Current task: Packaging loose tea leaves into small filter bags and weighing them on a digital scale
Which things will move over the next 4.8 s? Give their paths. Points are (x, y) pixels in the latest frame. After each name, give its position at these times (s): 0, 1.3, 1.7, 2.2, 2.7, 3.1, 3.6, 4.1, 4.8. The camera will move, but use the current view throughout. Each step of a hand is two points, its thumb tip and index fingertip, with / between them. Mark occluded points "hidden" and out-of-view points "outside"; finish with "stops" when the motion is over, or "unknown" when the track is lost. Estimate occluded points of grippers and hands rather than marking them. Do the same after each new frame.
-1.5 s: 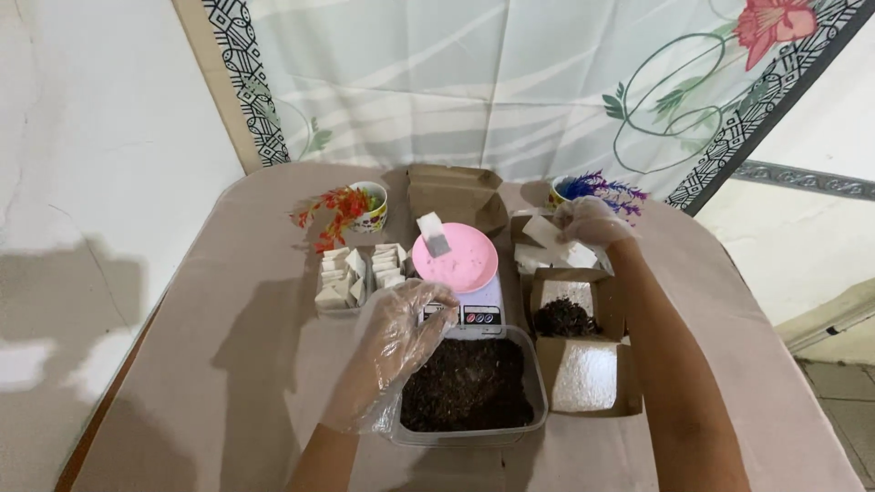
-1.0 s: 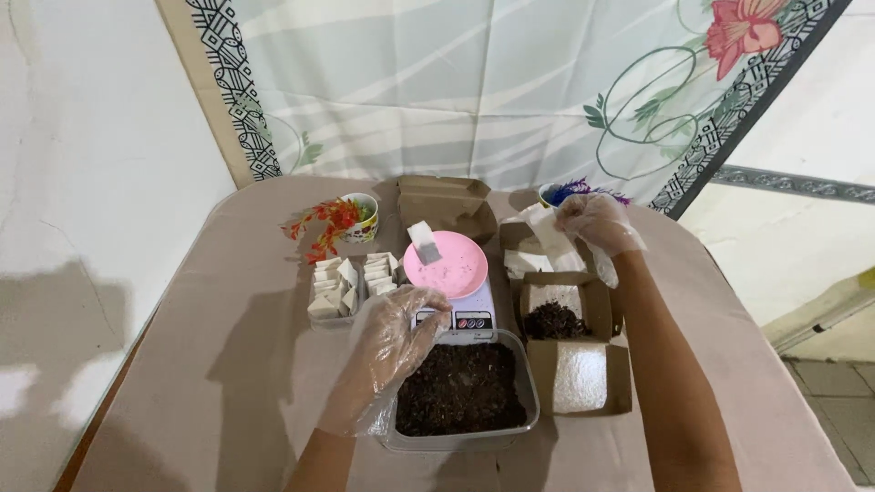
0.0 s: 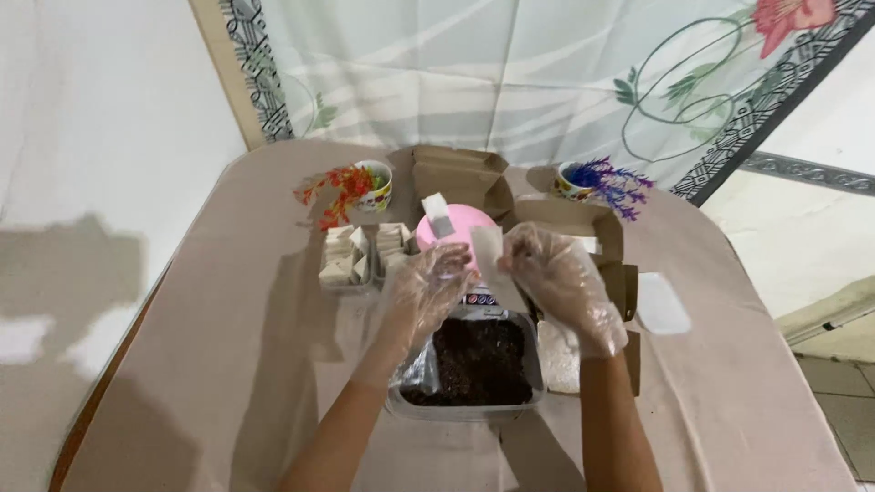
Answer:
white paper tea filter bag: (494, 262) (483, 302) (460, 297) (462, 273) (470, 278) (467, 279) (464, 282) (472, 293) (464, 316)
left hand: (474, 269)/(475, 258) (408, 245)/(433, 254) (433, 259)/(455, 260) (458, 258)/(462, 245) (468, 264)/(466, 249) (458, 265)/(464, 252) (451, 261)/(456, 250) (449, 254)/(450, 254) (435, 272)/(463, 283)
right hand: (503, 258)/(500, 258) (465, 301)/(480, 289) (472, 277)/(461, 276) (468, 282)/(478, 280) (475, 276)/(483, 288) (464, 272)/(480, 289) (453, 287)/(478, 292) (457, 315)/(458, 302) (473, 296)/(475, 285)

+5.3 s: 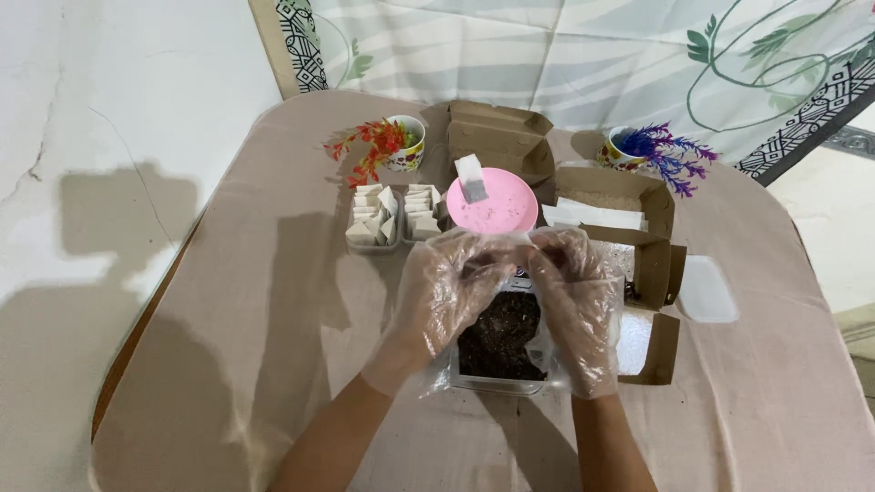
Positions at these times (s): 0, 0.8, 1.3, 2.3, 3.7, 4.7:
white paper tea filter bag: (511, 242) (515, 237) (516, 239) (515, 238) (508, 263) (510, 266)
left hand: (471, 227)/(482, 231) (514, 261)/(508, 237) (509, 255)/(512, 239) (508, 267)/(507, 242) (510, 268)/(504, 218) (510, 255)/(506, 244)
right hand: (514, 245)/(522, 244) (502, 267)/(509, 256) (511, 266)/(514, 254) (509, 260)/(512, 257) (531, 273)/(542, 278) (522, 264)/(529, 258)

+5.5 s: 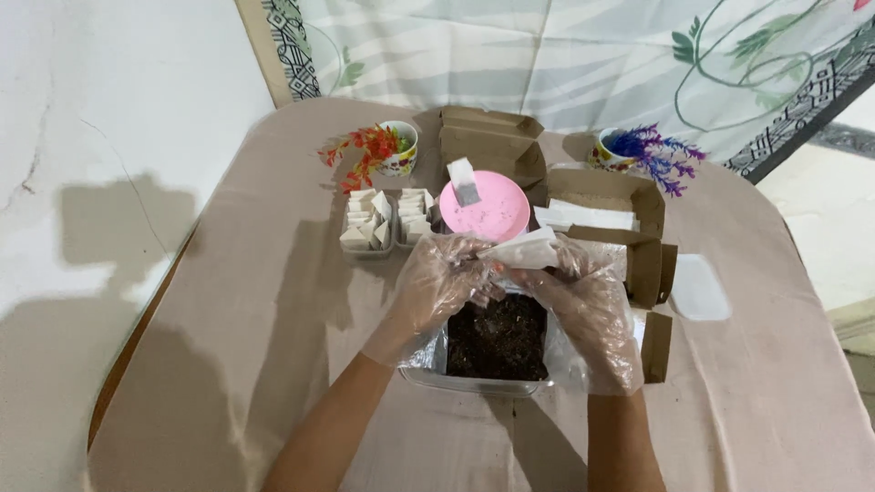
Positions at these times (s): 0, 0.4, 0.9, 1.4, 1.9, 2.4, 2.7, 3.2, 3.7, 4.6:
white paper tea filter bag: (521, 251) (517, 256) (491, 231) (496, 234) (502, 235) (507, 239) (498, 248) (489, 289) (485, 299) (476, 286)
left hand: (495, 263)/(501, 253) (488, 253)/(500, 256) (463, 233)/(465, 229) (458, 230)/(467, 231) (460, 233)/(466, 238) (461, 234)/(473, 238) (457, 248)/(469, 245) (460, 285)/(464, 280) (460, 295)/(465, 294) (464, 286)/(461, 290)
right hand: (498, 266)/(510, 240) (523, 251)/(524, 248) (535, 286)/(519, 279) (521, 333)/(514, 325) (510, 357)/(506, 336) (487, 348)/(482, 328) (484, 331)/(482, 321) (521, 290)/(513, 285) (523, 301)/(507, 292) (516, 308)/(501, 299)

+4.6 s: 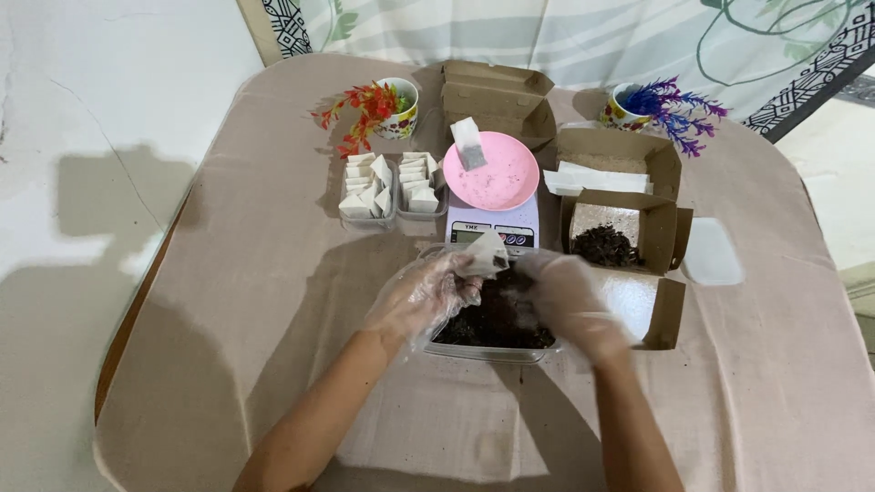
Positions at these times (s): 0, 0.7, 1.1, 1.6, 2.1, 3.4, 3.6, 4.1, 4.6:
white paper tea filter bag: (484, 256) (477, 250) (477, 249) (484, 253) (492, 264) (501, 265) (498, 268) (517, 267) (510, 268)
left hand: (471, 256)/(468, 259) (453, 252)/(453, 250) (462, 248)/(462, 251) (465, 248)/(467, 248) (470, 264)/(487, 250) (484, 264)/(488, 261) (493, 266)/(497, 263) (481, 278)/(485, 276) (482, 278)/(493, 278)
right hand: (526, 278)/(510, 269) (479, 332)/(487, 291) (488, 322)/(499, 297) (508, 289)/(502, 282) (531, 273)/(520, 262) (516, 289)/(515, 264) (511, 275)/(510, 268) (516, 277)/(516, 262) (516, 267)/(519, 264)

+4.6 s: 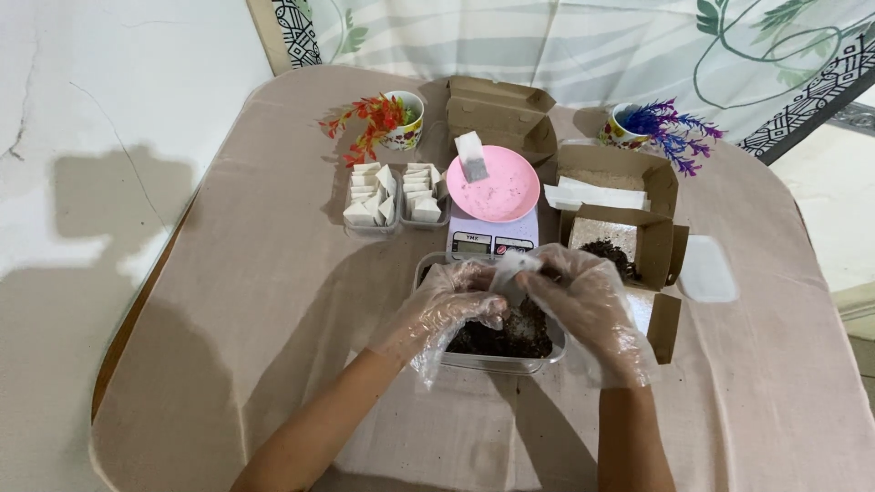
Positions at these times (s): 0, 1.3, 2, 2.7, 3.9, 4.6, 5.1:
white paper tea filter bag: (511, 276) (501, 316) (515, 327) (510, 304) (510, 280) (510, 258) (518, 238)
left hand: (484, 285)/(494, 286) (477, 290)/(475, 292) (492, 345)/(489, 329) (488, 303)/(488, 304) (481, 258)/(511, 272) (499, 267)/(505, 262) (495, 235)/(501, 251)
right hand: (517, 275)/(520, 273) (515, 281)/(504, 285) (544, 321)/(519, 310) (533, 320)/(518, 296) (508, 250)/(527, 242) (523, 249)/(523, 242) (505, 258)/(512, 252)

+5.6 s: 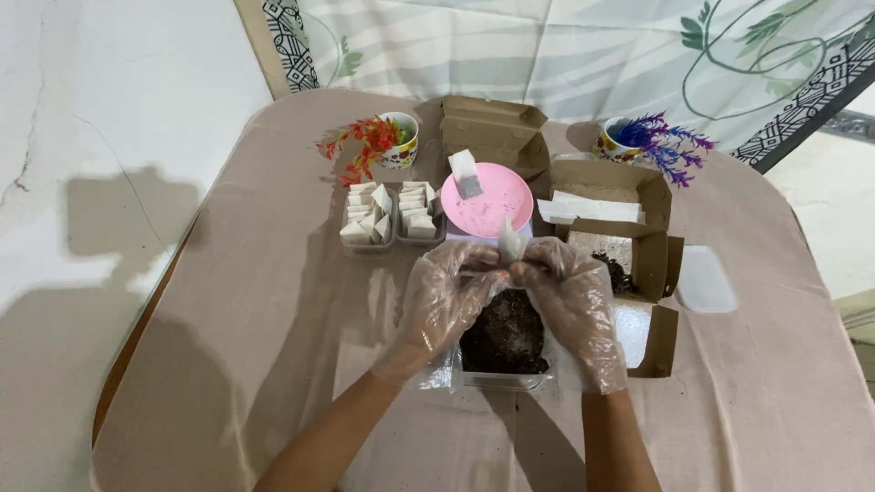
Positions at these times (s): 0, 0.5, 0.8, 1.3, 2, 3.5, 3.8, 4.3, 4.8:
white paper tea filter bag: (510, 245) (493, 246) (501, 256) (504, 258) (504, 248) (500, 307) (499, 308) (514, 283) (502, 254)
left hand: (515, 275)/(502, 259) (495, 251)/(480, 247) (501, 260)/(486, 253) (508, 260)/(492, 252) (503, 262)/(486, 242) (476, 270)/(479, 250) (478, 274)/(480, 256) (479, 268)/(478, 249) (501, 275)/(497, 263)
right hand: (505, 264)/(505, 266) (512, 255)/(516, 251) (496, 270)/(518, 248) (505, 248)/(509, 254) (497, 273)/(490, 257) (514, 302)/(511, 299) (510, 307)/(507, 303) (525, 288)/(516, 272) (488, 277)/(487, 253)

